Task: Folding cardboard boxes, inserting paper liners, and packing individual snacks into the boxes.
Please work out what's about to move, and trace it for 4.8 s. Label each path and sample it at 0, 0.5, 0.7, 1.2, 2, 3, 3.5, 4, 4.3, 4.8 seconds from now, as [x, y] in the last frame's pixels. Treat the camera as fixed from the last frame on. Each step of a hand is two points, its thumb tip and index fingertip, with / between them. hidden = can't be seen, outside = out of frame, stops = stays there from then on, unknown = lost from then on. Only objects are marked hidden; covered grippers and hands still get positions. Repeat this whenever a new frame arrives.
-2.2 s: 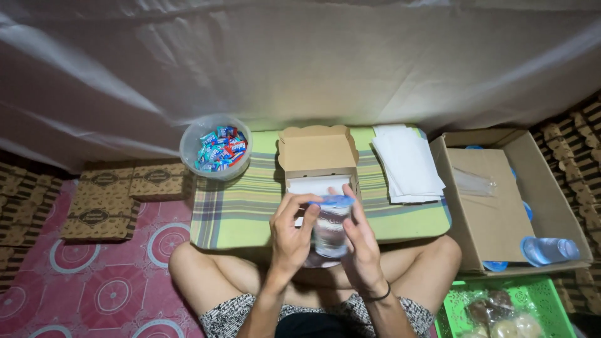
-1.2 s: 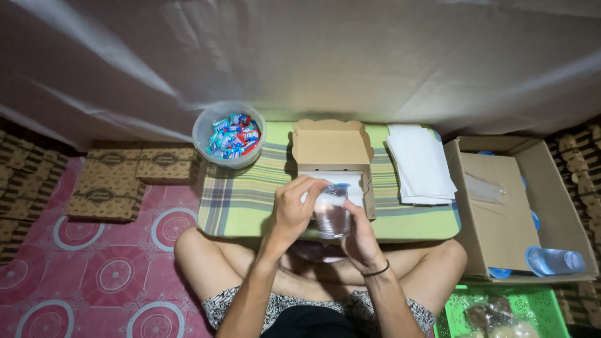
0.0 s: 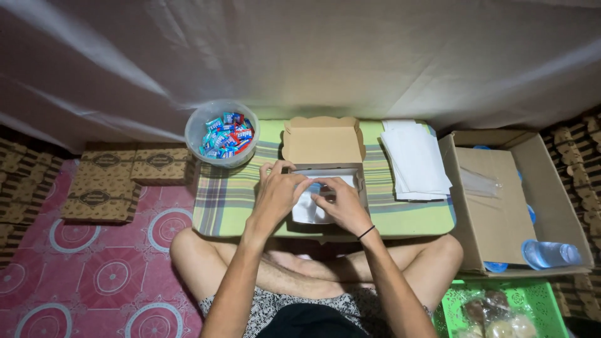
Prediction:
thin clear wrapped straw: hidden hidden hidden hidden [486, 194] [333, 189] [329, 178] [323, 174] [326, 171] [330, 177]
left hand: [311, 181]/[307, 186] [310, 187]/[312, 181] [291, 188]/[293, 181] [297, 215]/[289, 184] [308, 234]/[289, 182] [313, 186]/[309, 188] [302, 182]/[303, 172] [299, 180]/[293, 168] [287, 180]/[289, 172] [299, 192]/[291, 173]
right hand: [314, 198]/[314, 181] [400, 189]/[401, 173] [477, 191]/[473, 183] [479, 210]/[479, 202] [486, 203]/[490, 198] [359, 194]/[359, 187] [353, 184]/[350, 175] [348, 181]/[343, 174] [348, 175]/[344, 167] [357, 192]/[367, 171]

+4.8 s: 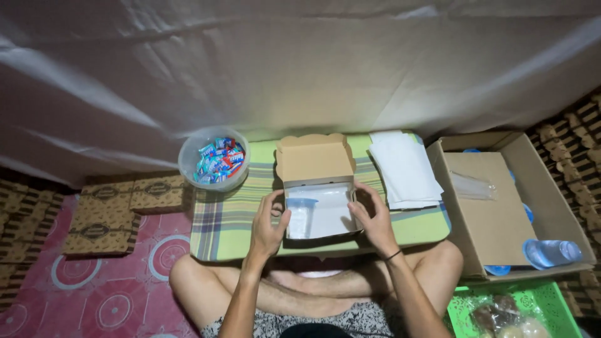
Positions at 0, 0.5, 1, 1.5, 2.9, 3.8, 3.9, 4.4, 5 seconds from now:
blue Susu Vanila bread packet: hidden hidden hidden hidden outside [376, 222] [365, 220] [343, 219] [327, 237]
left hand: [291, 209]/[283, 191] [287, 211]/[281, 192] [273, 219]/[271, 197] [271, 216]/[268, 194] [275, 218]/[273, 199] [289, 216]/[276, 191] [301, 221]/[290, 197] [330, 232]/[327, 212] [326, 228]/[318, 211]
right hand: [349, 205]/[357, 183] [377, 232]/[372, 213] [554, 270]/[555, 254] outside outside [407, 227]/[410, 204] [397, 219]/[401, 195] [364, 220]/[367, 194] [338, 241]/[337, 215]

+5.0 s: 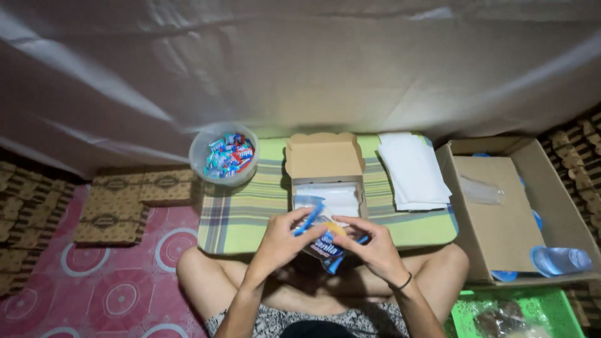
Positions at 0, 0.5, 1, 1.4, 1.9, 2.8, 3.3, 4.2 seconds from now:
blue Susu Vanila bread packet: [325, 239] [324, 223] [334, 222] [340, 215] [331, 200] [343, 196] [341, 198] [340, 201]
left hand: [323, 231]/[317, 213] [312, 215]/[309, 206] [312, 197]/[323, 199] [319, 194]/[326, 187] [319, 208]/[317, 196] [341, 192]/[331, 184] [339, 201]/[336, 191] [318, 207]/[299, 187]
right hand: [335, 244]/[335, 218] [373, 200]/[359, 194] [355, 195]/[346, 196] [366, 192]/[356, 190] [350, 210]/[353, 191] [357, 204]/[361, 168] [352, 202]/[349, 186] [367, 211]/[363, 195]

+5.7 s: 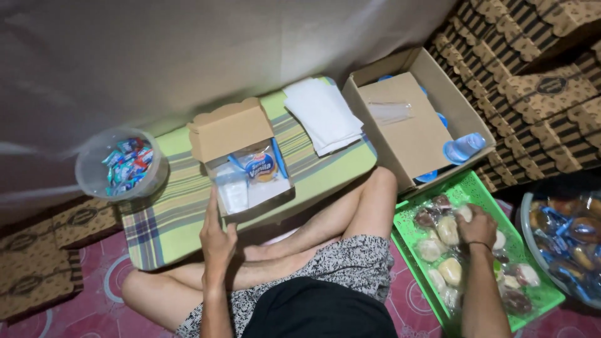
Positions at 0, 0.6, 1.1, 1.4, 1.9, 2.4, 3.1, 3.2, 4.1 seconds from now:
cream and purple cake in clear wrapper: [465, 215] [439, 174] [288, 202] [247, 216] [250, 215] [236, 203] [252, 216] [251, 213] [265, 208]
left hand: [228, 230]/[212, 188] [249, 225]/[210, 191] [248, 221]/[230, 194] [227, 206]/[237, 197] [224, 206]/[233, 199] [206, 205]/[204, 188] [240, 237]/[226, 196] [238, 233]/[224, 196] [248, 214]/[248, 211]
right hand: [457, 215]/[469, 204] [456, 177]/[443, 162] [305, 185]/[288, 189] [263, 189]/[244, 191] [267, 180]/[257, 191] [265, 205]/[264, 194] [256, 216]/[250, 188] [261, 197]/[265, 212] [276, 193]/[271, 203]

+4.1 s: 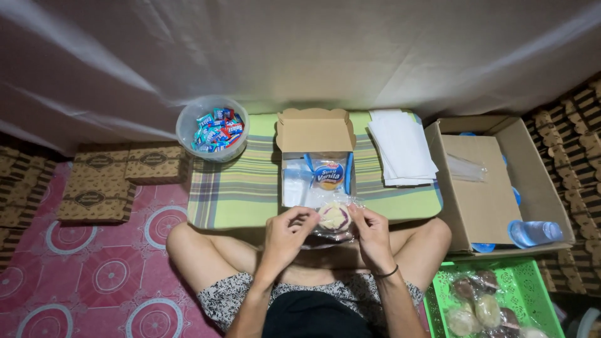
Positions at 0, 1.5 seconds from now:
cream and purple cake in clear wrapper: [333, 218] [322, 226]
right hand: [348, 207]/[339, 215] [344, 211]/[346, 204]

